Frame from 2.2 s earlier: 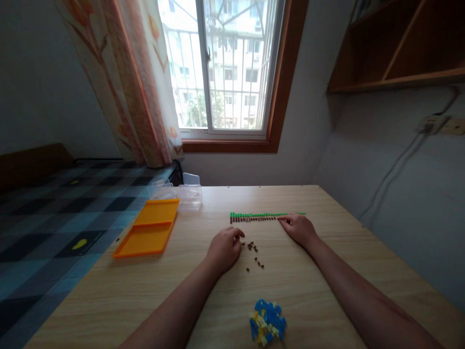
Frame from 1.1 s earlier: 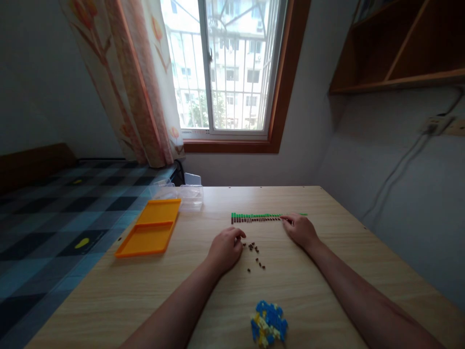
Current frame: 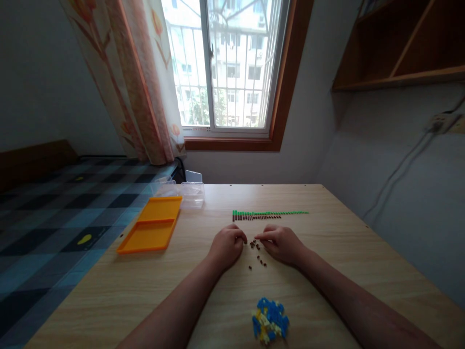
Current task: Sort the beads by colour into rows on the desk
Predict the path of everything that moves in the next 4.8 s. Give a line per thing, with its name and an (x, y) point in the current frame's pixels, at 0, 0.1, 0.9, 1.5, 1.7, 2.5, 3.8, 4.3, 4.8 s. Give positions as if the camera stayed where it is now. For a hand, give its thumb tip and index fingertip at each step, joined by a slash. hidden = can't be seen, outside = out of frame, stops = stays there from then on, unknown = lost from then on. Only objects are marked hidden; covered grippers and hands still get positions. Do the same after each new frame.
small brown bead: (254, 241) (254, 241) (260, 236) (284, 216) (283, 216) (283, 216) (284, 217) hidden hidden
small brown bead: hidden hidden hidden hidden hidden hidden (268, 232) (271, 229) (288, 218)
right hand: (264, 240)/(255, 240) (263, 241)/(253, 240) (264, 234)/(261, 236) (286, 216)/(284, 217) (287, 215)/(284, 214) (286, 216)/(282, 216) (271, 233)/(267, 235) (274, 227)/(273, 230) (290, 217)/(288, 218)

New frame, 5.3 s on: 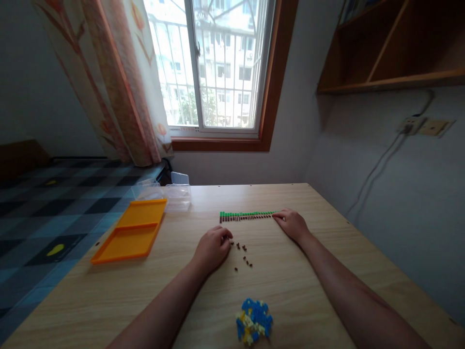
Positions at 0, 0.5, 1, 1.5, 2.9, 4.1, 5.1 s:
small brown bead: (244, 247) (244, 247) (244, 247) (244, 247) (278, 218) stops
right hand: (275, 216)/(272, 217) (276, 216)/(272, 216) (251, 242)/(245, 242) (250, 251)/(246, 253) (280, 218)/(278, 219) (279, 214)/(276, 215) (278, 216)/(275, 216)

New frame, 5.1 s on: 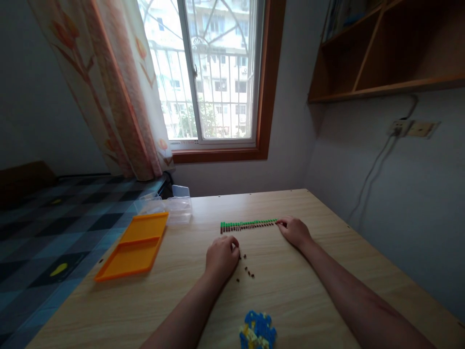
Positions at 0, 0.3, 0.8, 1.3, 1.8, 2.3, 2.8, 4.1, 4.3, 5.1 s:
small brown bead: hidden hidden hidden hidden (242, 247) (243, 249) (258, 243) (280, 224) stops
right hand: (279, 223)/(276, 224) (278, 224)/(275, 224) (278, 224)/(275, 224) (278, 224)/(275, 223) (268, 231)/(263, 231) (251, 250)/(244, 250) (262, 242)/(260, 245) (281, 224)/(278, 224) stops

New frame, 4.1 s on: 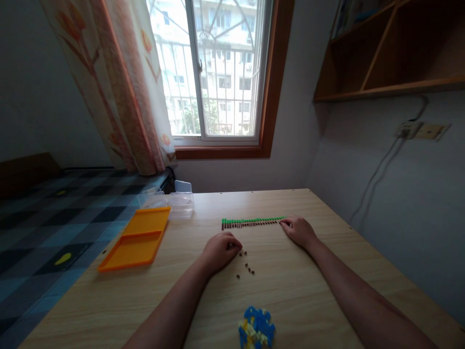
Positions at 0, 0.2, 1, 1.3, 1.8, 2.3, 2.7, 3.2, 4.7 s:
small brown bead: (240, 248) (241, 247) (241, 247) (241, 246) (241, 248) (241, 246) (257, 242) (269, 231) (281, 221)
right hand: (282, 223)/(279, 223) (282, 222)/(278, 223) (282, 222)/(278, 222) (282, 222)/(278, 222) (280, 223)/(275, 221) (252, 249)/(241, 249) (261, 243)/(258, 245) (273, 229)/(271, 231) (283, 220)/(281, 221)

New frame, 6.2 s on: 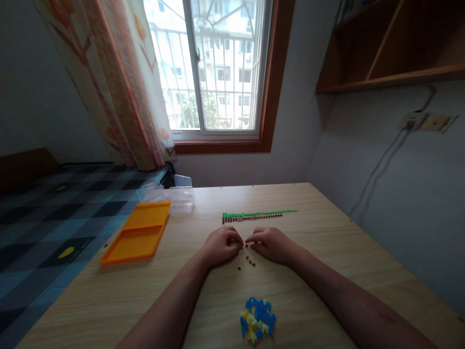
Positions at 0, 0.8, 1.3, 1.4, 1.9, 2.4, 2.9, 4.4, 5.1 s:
small brown bead: (246, 242) (276, 212) (284, 214) (284, 214) (284, 214) (284, 215) (283, 216) hidden hidden
small brown bead: (246, 246) (246, 246) (246, 246) (246, 246) (246, 246) (246, 246) (247, 247) (287, 214) (286, 214)
right hand: (252, 245)/(245, 244) (277, 214)/(275, 215) (286, 214)/(284, 215) (286, 214)/(284, 215) (285, 214)/(283, 215) (268, 223)/(265, 225) (250, 247)/(247, 249) (288, 213)/(285, 214) (287, 214)/(284, 215)

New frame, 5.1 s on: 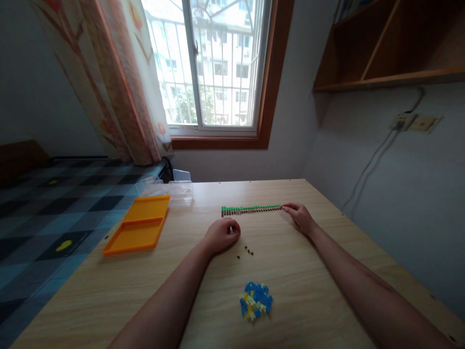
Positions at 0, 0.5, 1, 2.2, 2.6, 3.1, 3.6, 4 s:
small brown bead: (246, 247) (246, 247) (246, 246) (261, 237) (261, 236) (282, 220) (287, 216) (289, 213)
right hand: (283, 207)/(280, 208) (253, 240)/(250, 241) (249, 246)/(244, 246) (264, 237)/(261, 239) (264, 237)/(261, 240) (283, 219)/(283, 221) (293, 215)/(290, 214) (291, 213)/(288, 213)

